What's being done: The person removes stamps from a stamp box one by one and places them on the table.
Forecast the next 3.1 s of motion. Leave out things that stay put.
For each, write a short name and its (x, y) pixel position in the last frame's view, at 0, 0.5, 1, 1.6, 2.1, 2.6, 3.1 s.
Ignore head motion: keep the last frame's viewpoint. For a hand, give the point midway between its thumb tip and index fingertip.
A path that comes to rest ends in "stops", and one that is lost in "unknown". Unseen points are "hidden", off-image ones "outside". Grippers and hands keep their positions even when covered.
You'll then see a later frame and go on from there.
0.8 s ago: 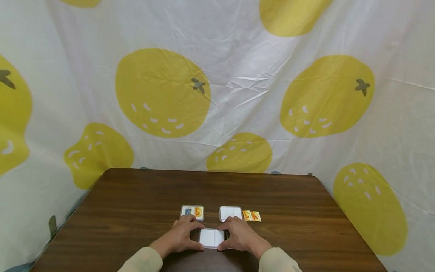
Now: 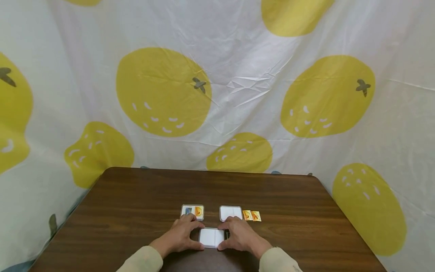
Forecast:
left hand: (208, 232) (210, 235) (211, 234) (204, 227) (193, 214) (192, 206) (193, 207)
right hand: (220, 233) (222, 235) (223, 234) (228, 221) (224, 216) (213, 208) (208, 209)

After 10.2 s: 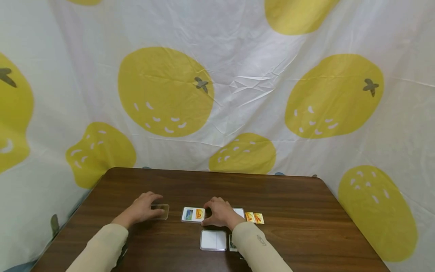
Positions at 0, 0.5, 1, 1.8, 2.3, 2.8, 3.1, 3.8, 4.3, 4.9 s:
left hand: (169, 201) (182, 201) (190, 202) (194, 206) (193, 206) (194, 205) (193, 205) (192, 203) stops

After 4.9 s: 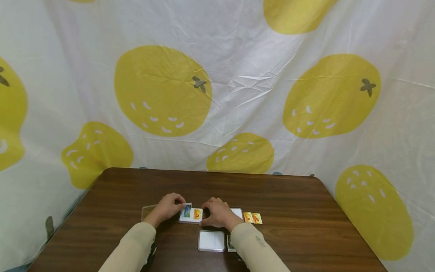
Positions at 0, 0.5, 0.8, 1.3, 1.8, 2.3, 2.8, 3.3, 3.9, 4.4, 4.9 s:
blue-green stamp: (187, 211) (188, 209) (188, 209) (187, 209) (184, 216) (177, 229) (173, 235) stops
left hand: (189, 201) (189, 201) (189, 201) (188, 201) (185, 207) (179, 219) (176, 225) (176, 225) (176, 226) (176, 224) (181, 217)

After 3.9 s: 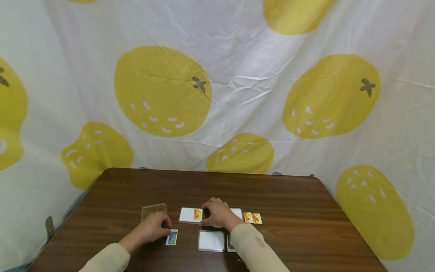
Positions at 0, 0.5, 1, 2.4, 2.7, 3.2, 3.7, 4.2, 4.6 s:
left hand: (176, 226) (176, 224) (181, 217) (195, 203) (197, 204) (198, 205) stops

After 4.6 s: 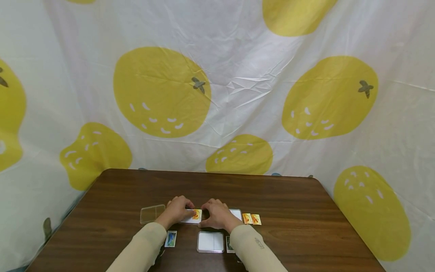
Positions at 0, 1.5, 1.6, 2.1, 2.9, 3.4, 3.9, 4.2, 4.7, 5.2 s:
yellow-orange stamp: (196, 215) (197, 215) (197, 214) (197, 213) (194, 212) (191, 217) (188, 223) (187, 229) (185, 236) (185, 237)
left hand: (199, 207) (200, 206) (200, 205) (199, 204) (196, 205) (192, 209) (190, 215) (189, 220) (188, 226) (188, 228)

